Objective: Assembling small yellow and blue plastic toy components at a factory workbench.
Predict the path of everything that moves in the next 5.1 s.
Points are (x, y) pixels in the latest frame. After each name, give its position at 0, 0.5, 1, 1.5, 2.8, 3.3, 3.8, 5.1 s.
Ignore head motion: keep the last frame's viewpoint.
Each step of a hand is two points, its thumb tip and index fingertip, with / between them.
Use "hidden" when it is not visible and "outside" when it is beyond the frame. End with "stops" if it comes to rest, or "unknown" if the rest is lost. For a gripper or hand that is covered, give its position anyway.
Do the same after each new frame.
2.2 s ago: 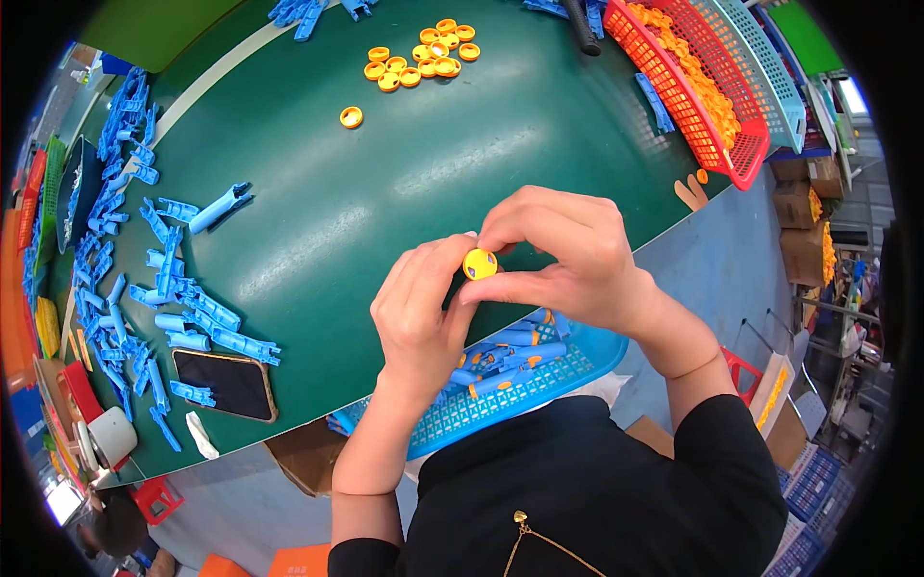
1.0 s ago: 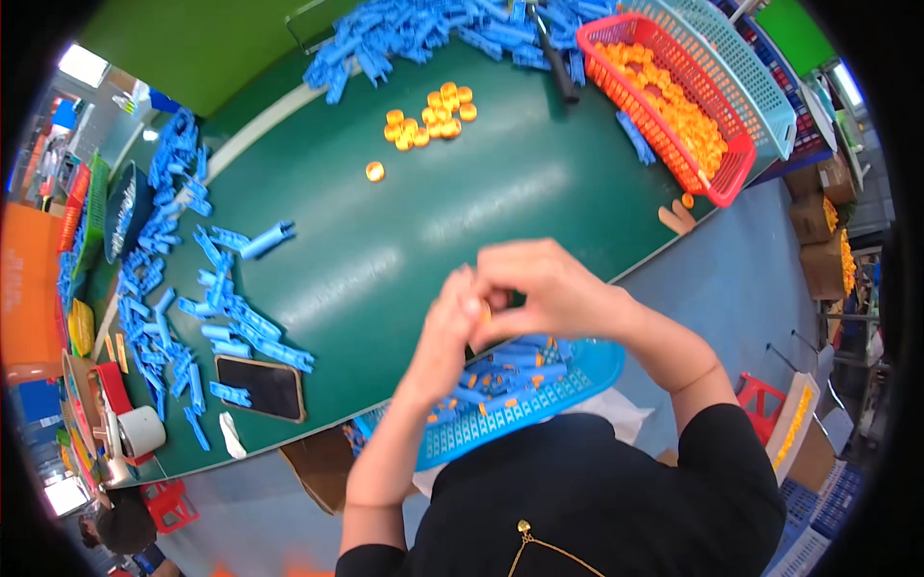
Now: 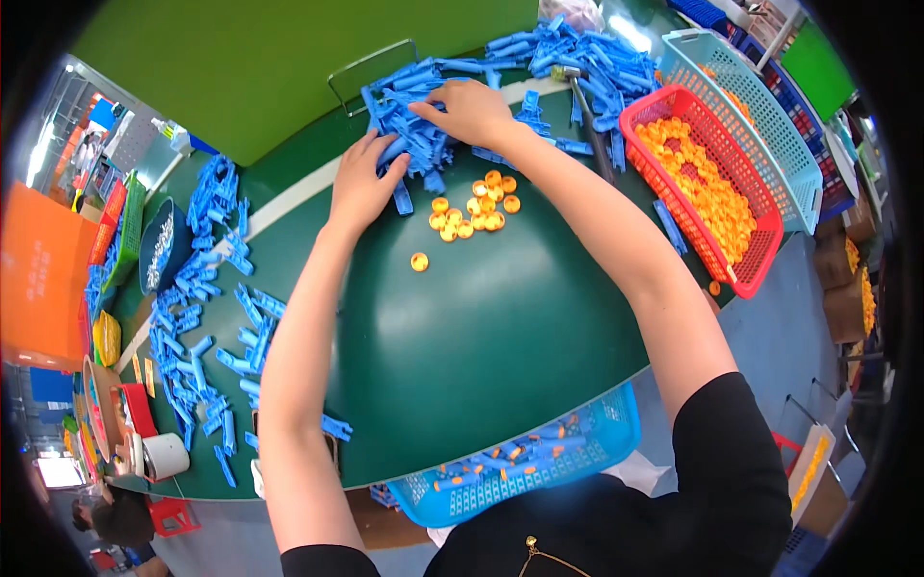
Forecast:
pile of blue plastic shells: (411, 123) (385, 223) (404, 209) stops
bunch of yellow ribbed inserts: hidden hidden (740, 109) (740, 109) (709, 90) (699, 81) (704, 31) (392, 294)
left hand: (405, 161)/(391, 136) (310, 302)/(313, 278) (313, 375)/(290, 336) (440, 439)/(397, 392) (433, 440)/(395, 395) (434, 444)/(396, 407) (440, 426)/(416, 391) (440, 421)/(420, 397)
right hand: (412, 113)/(433, 109) (445, 169)/(445, 156) (745, 139)/(746, 133) (738, 122)/(748, 118) (680, 115)/(675, 92) (686, 102)/(680, 102) (696, 17)/(680, 2) (462, 319)/(452, 312)

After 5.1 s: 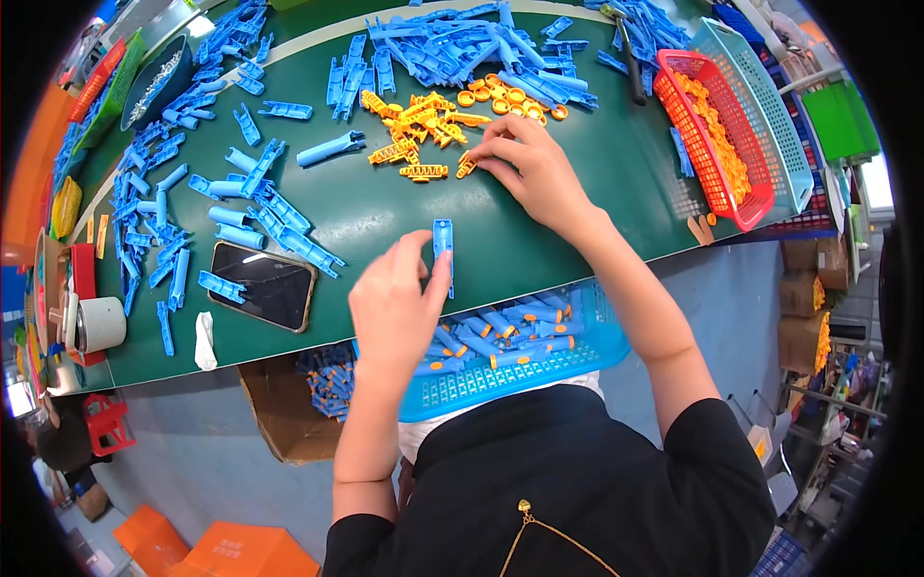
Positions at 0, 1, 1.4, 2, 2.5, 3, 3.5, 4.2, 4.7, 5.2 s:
blue half shell: (443, 252) (451, 274) (470, 270) (619, 149) stops
blue half shell: (312, 254) (312, 254) (312, 254) (422, 241) (479, 267) (494, 274) (481, 269) (471, 271) (476, 269) (454, 245)
yellow ribbed insert: (468, 163) (507, 209) (525, 240) (581, 200) (533, 240) (533, 241) (479, 269) (467, 273) (468, 282) (462, 255)
blue half shell: hidden hidden hidden hidden hidden hidden hidden hidden (531, 88) (538, 231)
left hand: (438, 274)/(423, 241) (448, 298)/(418, 248) (476, 296)/(444, 291) (428, 293)/(432, 249) (507, 295)/(448, 238) (516, 299)/(466, 239) (489, 302)/(461, 210) (490, 296)/(459, 235) (486, 293)/(494, 267) (435, 239)/(453, 214)
right hand: (486, 167)/(478, 155) (516, 194)/(519, 188) (537, 223)/(540, 222) (594, 185)/(594, 182) (541, 229)/(543, 224) (541, 230)/(545, 225) (481, 253)/(481, 245) (485, 298)/(472, 284) (545, 100)/(547, 89) (540, 206)/(536, 209)

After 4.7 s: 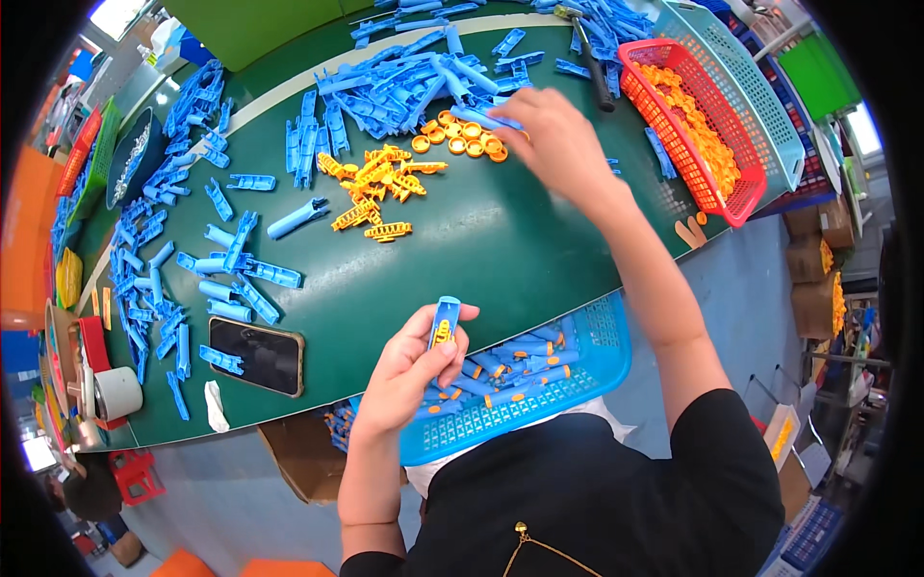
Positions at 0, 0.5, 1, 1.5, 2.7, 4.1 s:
blue half shell: (445, 325) (419, 304) (432, 302) (430, 311) (440, 330) (447, 330)
yellow ribbed insert: (442, 335) (431, 310) (444, 303) (443, 311) hidden (448, 333)
blue half shell: (484, 118) (511, 268) (489, 249) (456, 280) (441, 323) (447, 328)
left hand: (458, 345)/(468, 314) (401, 300)/(419, 269) (417, 299)/(414, 266) (414, 307)/(409, 270) (429, 333)/(406, 302) (427, 335)/(429, 310)
right hand: (500, 128)/(501, 115) (509, 243)/(507, 245) (505, 272)/(499, 243) (475, 305)/(449, 267) (454, 348)/(449, 308) (480, 335)/(468, 305)

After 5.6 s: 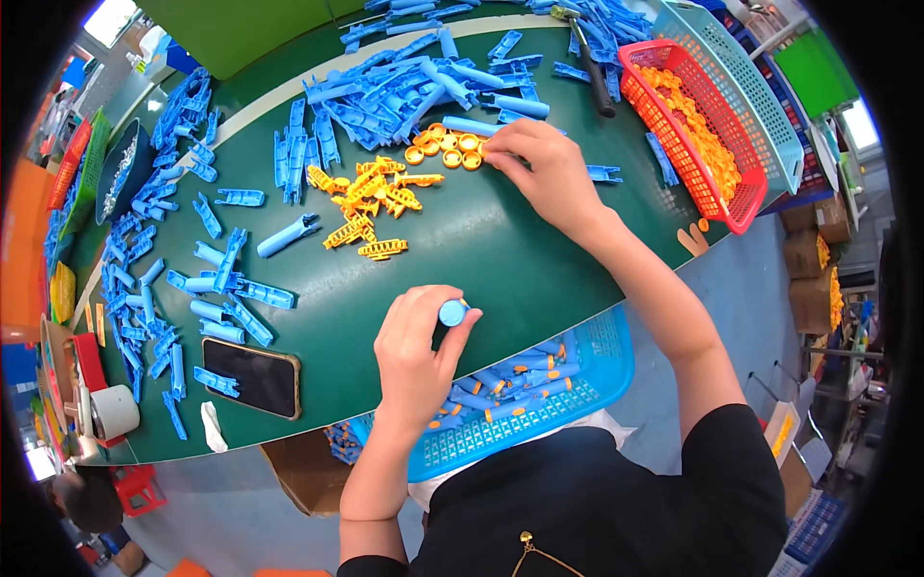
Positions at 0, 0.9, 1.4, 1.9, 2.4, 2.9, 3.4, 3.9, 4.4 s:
blue half shell: (453, 313) (460, 314) (458, 305) (456, 295) (486, 333) (513, 367) hidden hidden hidden
blue half shell: (453, 312) (460, 313) (458, 304) (456, 295) (486, 333) (513, 367) hidden hidden hidden
round yellow cap: (487, 150) (457, 312) (466, 308) (455, 293) (450, 276) (495, 365) hidden hidden hidden
blue half shell: (266, 294) (266, 294) (266, 294) (266, 294) (266, 294) (266, 294) (396, 309) (414, 325) (418, 330)
yellow ribbed insert: (383, 248) (383, 248) (383, 248) (383, 248) (383, 248) (383, 248) (388, 253) (435, 278) (410, 333)
left hand: (474, 316)/(456, 297) (462, 319)/(457, 294) (456, 295)/(483, 277) (419, 273)/(456, 263) (417, 263)/(443, 257) (356, 331)/(357, 298) (402, 350)/(412, 308) (437, 353)/(382, 283) (433, 355)/(387, 288)
right hand: (495, 164)/(491, 148) (474, 325)/(455, 296) (474, 317)/(460, 292) (457, 314)/(443, 287) (444, 291)/(441, 264) (501, 364)/(479, 339) (413, 249)/(404, 235) (442, 258)/(436, 244) (414, 312)/(409, 300)

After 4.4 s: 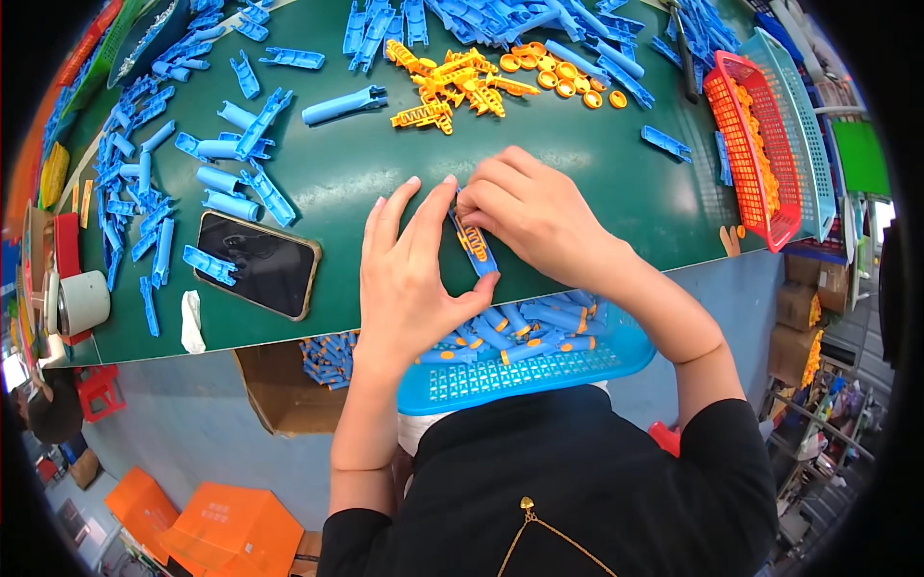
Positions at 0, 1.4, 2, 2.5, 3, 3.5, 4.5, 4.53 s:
blue half shell: (666, 143) (628, 182) (530, 195) (534, 195) (512, 221) (497, 211) (494, 233) (493, 236)
blue half shell: (475, 242) (519, 207) (523, 220) (524, 225) (509, 228) (500, 217) (497, 233) (496, 236)
yellow ribbed insert: (474, 241) (527, 219) (541, 223) (542, 226) hidden hidden (518, 229) (518, 231)
left hand: (476, 275)/(456, 187) (521, 202)/(537, 161) (516, 208)/(506, 163) (520, 212)/(504, 164) (515, 219)/(493, 173) (501, 229)/(444, 192) (531, 248)/(490, 218) (533, 249)/(494, 221)
right hand: (473, 221)/(475, 206) (633, 195)/(629, 160) (544, 227)/(536, 179) (546, 229)/(533, 185) (525, 245)/(516, 204) (529, 227)/(528, 199) (530, 235)/(530, 202) (534, 235)/(530, 204)

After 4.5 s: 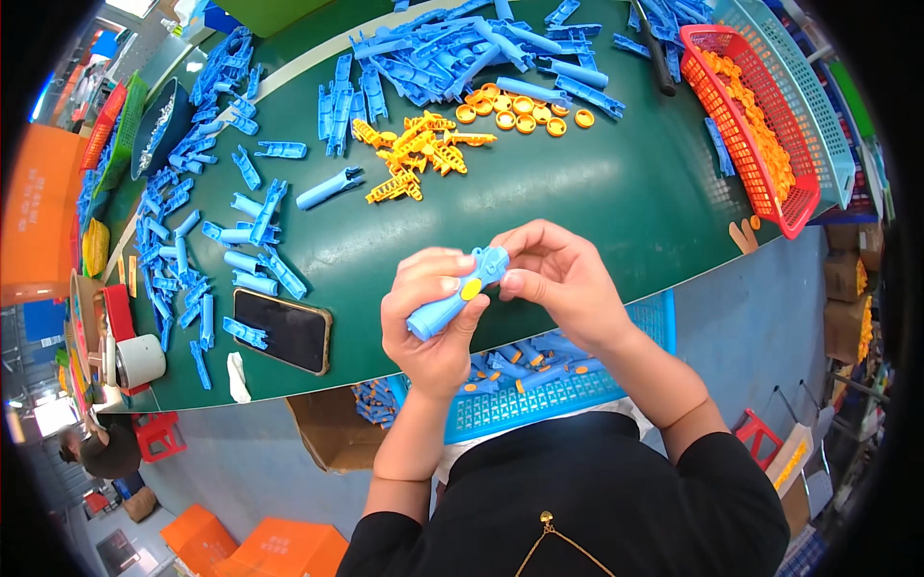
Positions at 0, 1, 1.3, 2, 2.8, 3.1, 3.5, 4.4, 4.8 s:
blue half shell: (456, 294) (479, 278) (494, 263) (482, 272) (489, 263) (492, 260) (564, 347) hidden hidden
blue half shell: (456, 294) (479, 278) (494, 263) (482, 272) (489, 263) (492, 260) (564, 347) hidden hidden
round yellow cap: (505, 121) (519, 195) (526, 206) (485, 270) (498, 259) (488, 259) (537, 332) hidden hidden
blue half shell: (284, 276) (284, 276) (284, 276) (284, 276) (284, 276) (284, 276) (287, 283) (457, 274) (453, 278)
yellow ribbed insert: (390, 189) (390, 189) (390, 189) (390, 189) (390, 189) (390, 189) (390, 189) (471, 241) (463, 255)
left hand: (497, 300)/(449, 283) (498, 275)/(484, 257) (503, 269)/(490, 251) (473, 286)/(505, 239) (477, 240)/(526, 230) (414, 253)/(524, 224) (309, 273)/(285, 272) (484, 308)/(428, 238) (477, 314)/(426, 241)
right hand: (503, 283)/(498, 253) (521, 199)/(510, 186) (536, 222)/(521, 190) (507, 287)/(499, 256) (505, 271)/(502, 245) (489, 275)/(478, 241) (549, 315)/(540, 280) (491, 252)/(484, 232) (475, 242)/(475, 231)

